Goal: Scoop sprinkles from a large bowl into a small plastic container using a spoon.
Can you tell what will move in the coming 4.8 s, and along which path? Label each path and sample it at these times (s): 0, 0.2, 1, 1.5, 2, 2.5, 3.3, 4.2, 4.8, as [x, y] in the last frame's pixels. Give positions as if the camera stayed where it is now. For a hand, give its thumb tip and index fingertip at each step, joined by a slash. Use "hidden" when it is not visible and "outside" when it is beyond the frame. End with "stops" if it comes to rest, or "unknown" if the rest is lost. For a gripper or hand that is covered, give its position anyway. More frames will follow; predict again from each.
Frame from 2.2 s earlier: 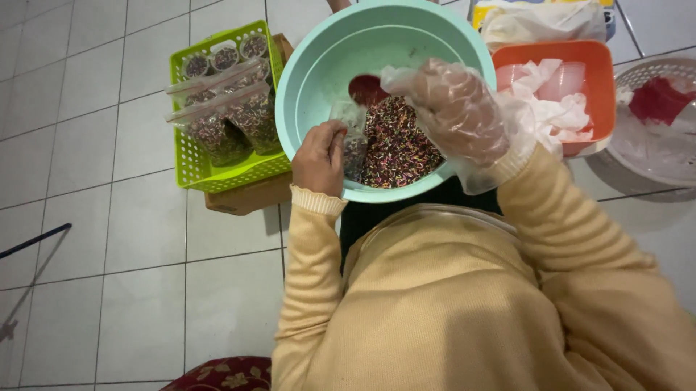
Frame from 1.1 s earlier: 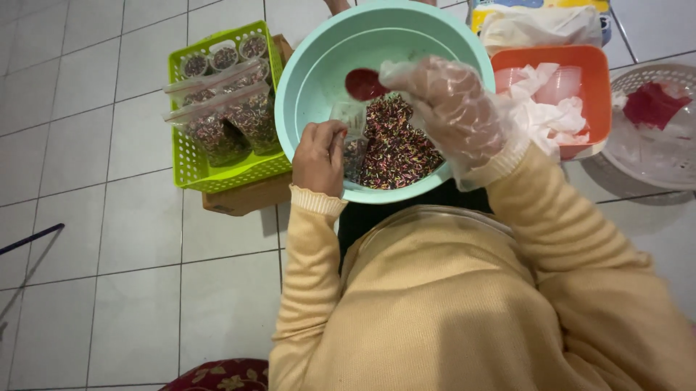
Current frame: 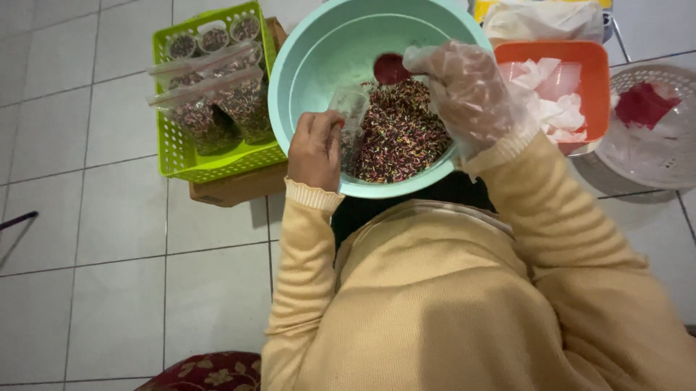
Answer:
dark red plastic spoon: [396, 70] [404, 96] [393, 68] [404, 95] [372, 78] [394, 100] [392, 72] [396, 113] [390, 89]
left hand: [335, 126]/[341, 119] [336, 126]/[341, 121] [338, 126]/[342, 119] [336, 128]/[341, 121] [337, 130]/[342, 124] [342, 134]/[344, 122] [349, 128]/[349, 123] [350, 131]/[347, 127] [337, 130]/[340, 125]
right hand: [438, 97]/[417, 63] [467, 154]/[419, 89] [428, 73]/[414, 66] [434, 89]/[414, 90] [416, 69]/[393, 68] [421, 92]/[407, 93] [421, 65]/[409, 73] [425, 105]/[409, 111] [431, 93]/[409, 81]

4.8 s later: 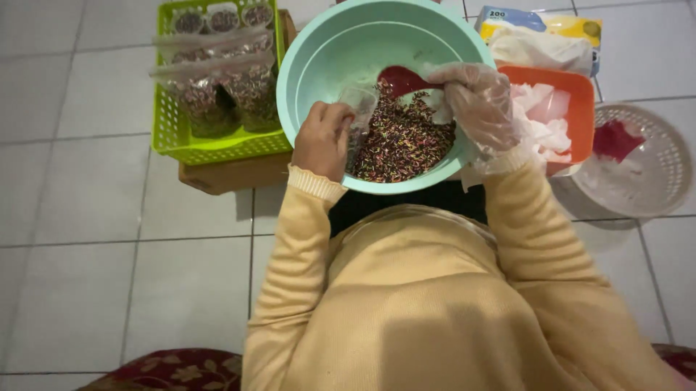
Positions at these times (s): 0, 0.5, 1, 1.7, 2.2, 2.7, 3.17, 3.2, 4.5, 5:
dark red plastic spoon: [408, 81] [406, 78] [406, 102] [412, 65] [413, 95] [407, 109] [413, 82] [413, 76] [408, 86] [413, 82]
right hand: [447, 90]/[427, 76] [445, 89]/[422, 81] [442, 106]/[418, 99] [444, 80]/[434, 70] [462, 99]/[435, 101] [427, 107]/[414, 105] [439, 92]/[419, 90] [443, 89]/[421, 86] [443, 92]/[425, 81] [441, 74]/[420, 73]

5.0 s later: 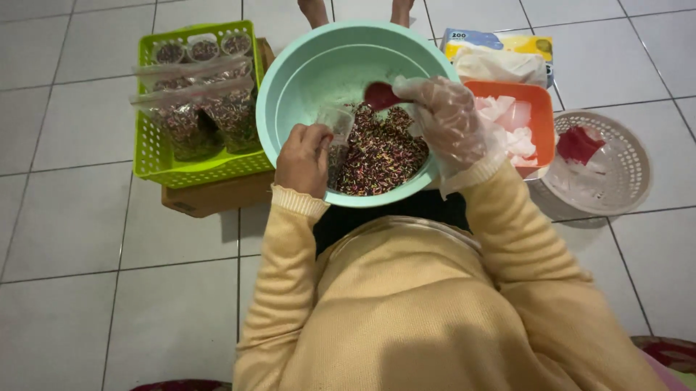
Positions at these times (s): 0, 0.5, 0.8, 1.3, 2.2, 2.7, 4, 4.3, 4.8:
dark red plastic spoon: [385, 97] [386, 121] [389, 105] [389, 87] [382, 102] [361, 99] [358, 103] [381, 118] [382, 124]
right hand: [410, 88]/[391, 88] [404, 111]/[392, 116] [418, 100]/[402, 95] [418, 89]/[400, 81] [413, 84]/[399, 91] [404, 91]/[382, 93] [392, 91]/[376, 92] [404, 110]/[390, 109] [399, 109]/[391, 112]

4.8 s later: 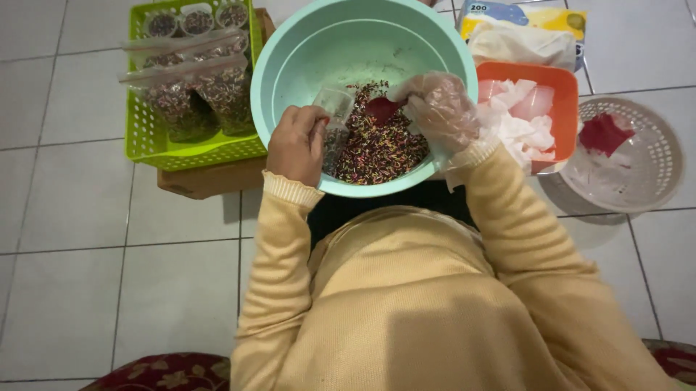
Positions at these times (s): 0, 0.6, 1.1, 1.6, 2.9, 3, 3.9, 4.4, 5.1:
dark red plastic spoon: [385, 109] [384, 69] [388, 93] [383, 104] [392, 102] [389, 103] [387, 97] [382, 107] [370, 97]
right hand: [405, 93]/[396, 96] [420, 87]/[414, 69] [435, 105]/[405, 90] [408, 93]/[393, 95] [441, 96]/[411, 93] [431, 94]/[409, 92] [417, 90]/[404, 95] [406, 91]/[394, 99] [401, 94]/[384, 89]

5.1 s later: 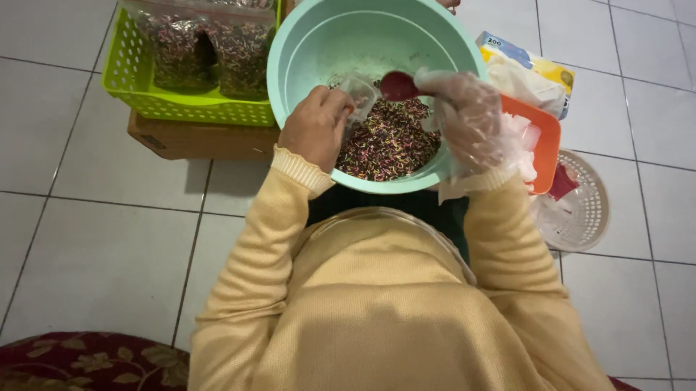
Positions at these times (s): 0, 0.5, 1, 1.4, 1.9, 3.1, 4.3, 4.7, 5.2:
dark red plastic spoon: [405, 87] [398, 110] [396, 70] [394, 73] [395, 101] [410, 69] [416, 70] [434, 101] [438, 79]
right hand: [435, 92]/[422, 83] [428, 108]/[411, 108] [449, 76]/[427, 72] [447, 97]/[418, 74] [430, 110]/[413, 110] [453, 93]/[435, 79] [453, 95]/[439, 80] [468, 119]/[456, 105] [500, 97]/[453, 83]

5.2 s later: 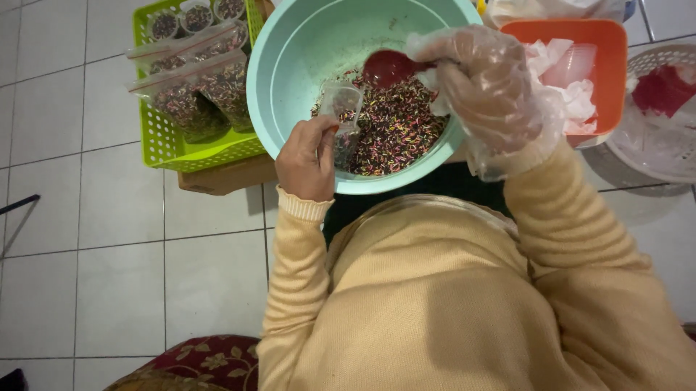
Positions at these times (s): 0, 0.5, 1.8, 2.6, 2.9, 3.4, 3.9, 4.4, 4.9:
dark red plastic spoon: [396, 67] [389, 79] [380, 83] [364, 74] [367, 69] [379, 95] [364, 68] [368, 104] [387, 100]
left hand: [328, 128]/[334, 123] [329, 126]/[334, 122] [330, 131]/[338, 125] [341, 136]/[343, 133] stops
right hand: [475, 61]/[416, 65] [441, 72]/[402, 71] [458, 145]/[429, 61] [419, 60]/[397, 64] [428, 56]/[395, 63] [405, 82]/[388, 90] [422, 53]/[403, 56] [401, 86]/[382, 95] [414, 94]/[397, 85]

